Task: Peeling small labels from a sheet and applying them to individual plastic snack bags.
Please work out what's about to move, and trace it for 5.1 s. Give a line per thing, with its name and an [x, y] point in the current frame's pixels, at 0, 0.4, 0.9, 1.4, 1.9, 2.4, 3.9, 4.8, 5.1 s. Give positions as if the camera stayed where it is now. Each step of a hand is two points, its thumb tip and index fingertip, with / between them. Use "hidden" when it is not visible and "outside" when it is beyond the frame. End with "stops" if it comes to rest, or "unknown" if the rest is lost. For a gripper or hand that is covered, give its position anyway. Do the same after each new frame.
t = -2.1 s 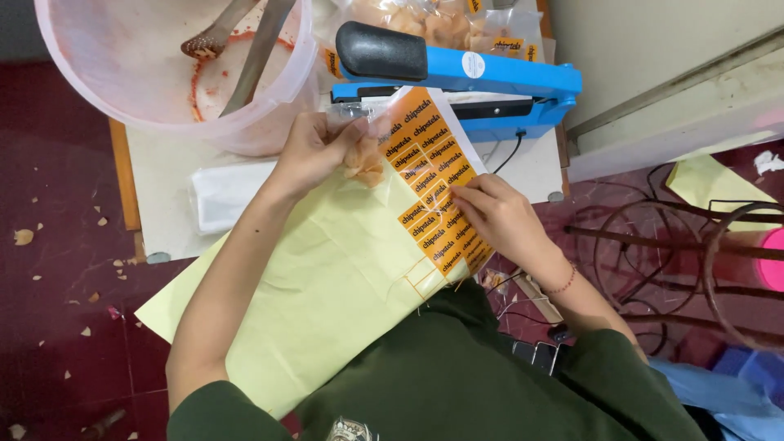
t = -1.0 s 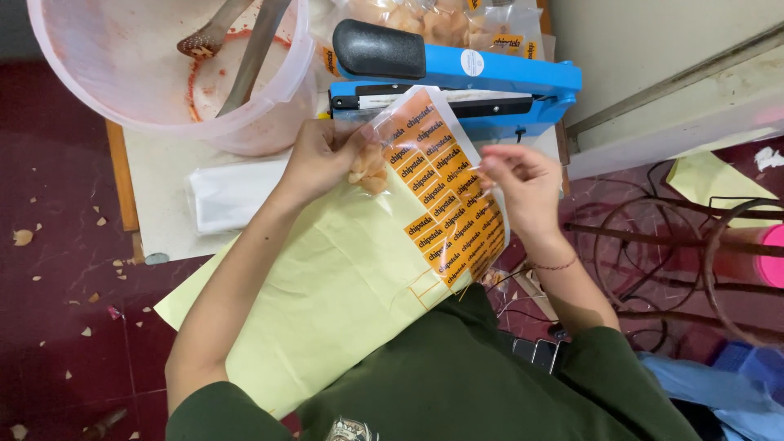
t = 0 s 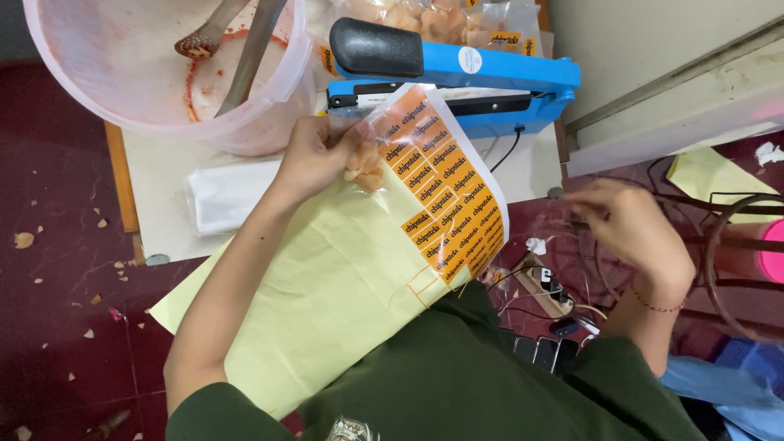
small clear bag of chips: [363, 154] [367, 156] [365, 158] [362, 157] [361, 165] stops
orange chipstela label: hidden hidden hidden hidden [398, 150] [398, 150] [405, 155] [406, 165] [412, 175]
left hand: [372, 121]/[345, 168] [374, 128]/[356, 166] [371, 132]/[371, 153] [368, 135]/[373, 150] [372, 131]/[378, 145] [375, 130]/[365, 153] [376, 135]/[366, 161] [372, 136]/[362, 159] [373, 135]/[368, 162]
right hand: [581, 210]/[560, 201] [463, 211]/[458, 184] [446, 239]/[444, 229] [427, 240]/[433, 236] [404, 182]/[404, 157] [389, 169]/[392, 165] [413, 172]/[406, 169] [427, 167]/[421, 171] [433, 184]/[422, 184]

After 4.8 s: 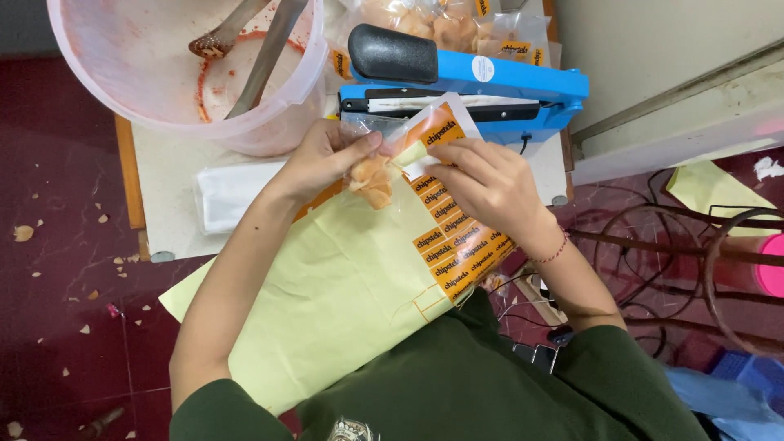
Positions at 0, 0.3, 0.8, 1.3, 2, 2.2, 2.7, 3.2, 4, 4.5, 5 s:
small clear bag of chips: [372, 167] [374, 167] [380, 170] [381, 173] [380, 163] [366, 163] [413, 229] [397, 230] [385, 198] [403, 198] [403, 195]
orange chipstela label: [419, 167] [424, 177] [435, 210] [435, 242] [461, 193] [470, 178] [455, 185] [450, 192] [441, 205] [403, 200] [405, 195]
left hand: [385, 136]/[374, 159] [386, 136]/[380, 163] [397, 135]/[384, 163] [391, 137]/[399, 156] [388, 143]/[400, 141] [365, 148]/[381, 147] [417, 216]/[434, 218] [403, 207]/[421, 214] [378, 185]/[395, 169] [379, 197]/[419, 176] [407, 204]/[421, 170]
right hand: [439, 169]/[433, 173] [445, 186]/[433, 186] [436, 218]/[418, 220] [437, 250]/[418, 261] [476, 202]/[474, 197] [490, 173]/[491, 154] [475, 178]/[479, 151] [466, 185]/[477, 144] [461, 200]/[508, 127] [420, 195]/[465, 108] [420, 196]/[459, 127]

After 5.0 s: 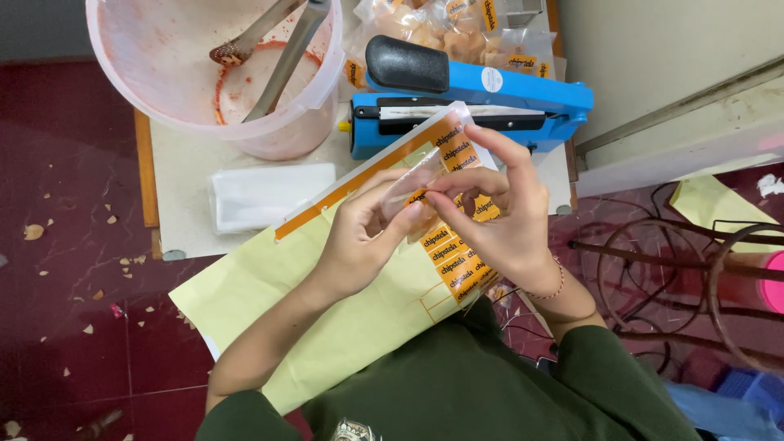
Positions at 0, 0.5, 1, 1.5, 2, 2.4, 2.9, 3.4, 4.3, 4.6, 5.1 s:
small clear bag of chips: [414, 196] [432, 182] [434, 230] [406, 256] [388, 266] [393, 268] [411, 258] outside outside stops
orange chipstela label: [416, 196] [435, 190] [436, 217] [410, 239] [392, 250] [399, 250] [417, 246] outside outside stops
left hand: [417, 205]/[431, 173] [416, 194]/[442, 163] [417, 213]/[464, 203] [406, 225]/[439, 235] [382, 241]/[411, 258] [392, 241]/[419, 260] [404, 226]/[435, 249] outside outside outside [470, 53]/outside
right hand: [430, 198]/[470, 131] [434, 177]/[507, 64] [473, 173]/[443, 160] [453, 214]/[455, 213] [596, 228]/[596, 183] [606, 255]/[614, 213] [615, 118]/[618, 73] [542, 45]/[533, 43] outside outside outside

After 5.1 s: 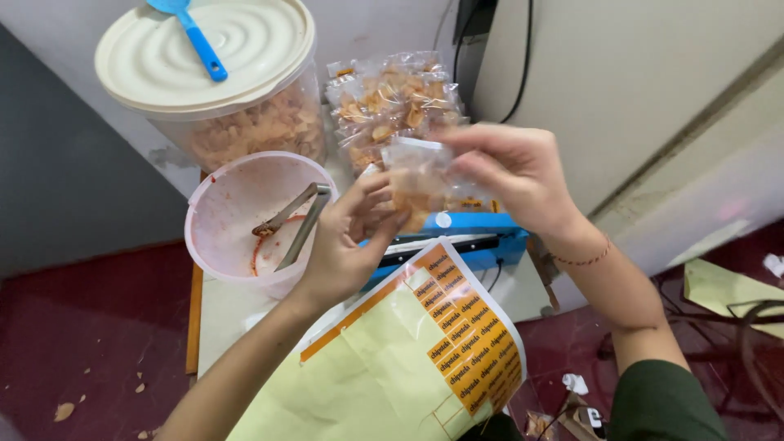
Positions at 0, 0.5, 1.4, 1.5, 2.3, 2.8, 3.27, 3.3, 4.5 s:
yellow backing sheet with orange labels: [392, 365] [392, 365] [364, 392] [363, 395] [352, 397] [361, 393] [361, 394] [361, 394] [380, 368]
small clear bag of chips: [418, 181] [412, 290] [412, 410] [404, 400] [348, 327] [332, 335] [312, 356] [311, 356] [312, 314]
left hand: [406, 215]/[398, 175] [424, 279]/[433, 270] [410, 414]/[405, 421] [400, 390]/[395, 393] [342, 326]/[337, 350] [320, 328]/[334, 338] [305, 349]/[319, 368] [305, 350]/[319, 368] [315, 304]/[310, 334]
right hand: [454, 152]/[438, 144] [425, 270]/[424, 262] [448, 353]/[439, 338] [449, 362]/[440, 339] [454, 332]/[446, 305] [414, 392]/[413, 332] [401, 386]/[400, 329] [400, 381]/[398, 334] [467, 315]/[434, 297]

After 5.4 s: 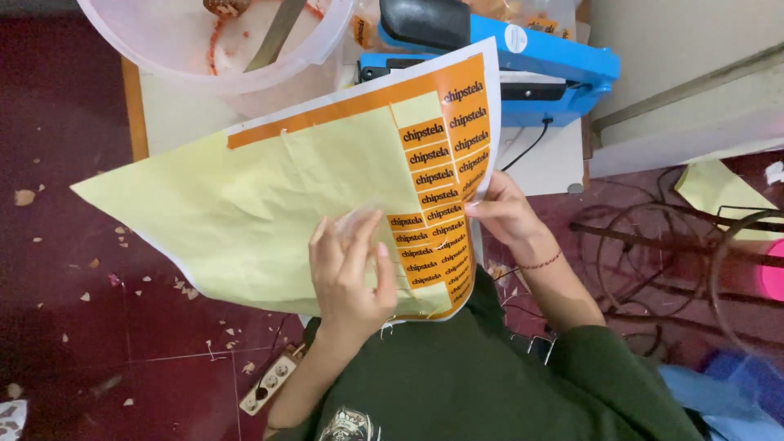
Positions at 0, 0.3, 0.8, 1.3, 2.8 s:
yellow backing sheet with orange labels: [331, 196] [336, 206] [330, 213] [329, 214] [346, 205]
small clear bag of chips: [358, 230] [388, 229] [388, 237] [387, 232] hidden
left hand: [380, 246]/[385, 216] [428, 242]/[411, 216] [425, 242]/[410, 226] [420, 234]/[411, 228] [415, 208]/[403, 190]
right hand: [456, 209]/[449, 189] [448, 233]/[427, 204] [443, 228]/[431, 211] [444, 231]/[428, 209] [464, 207]/[450, 187]

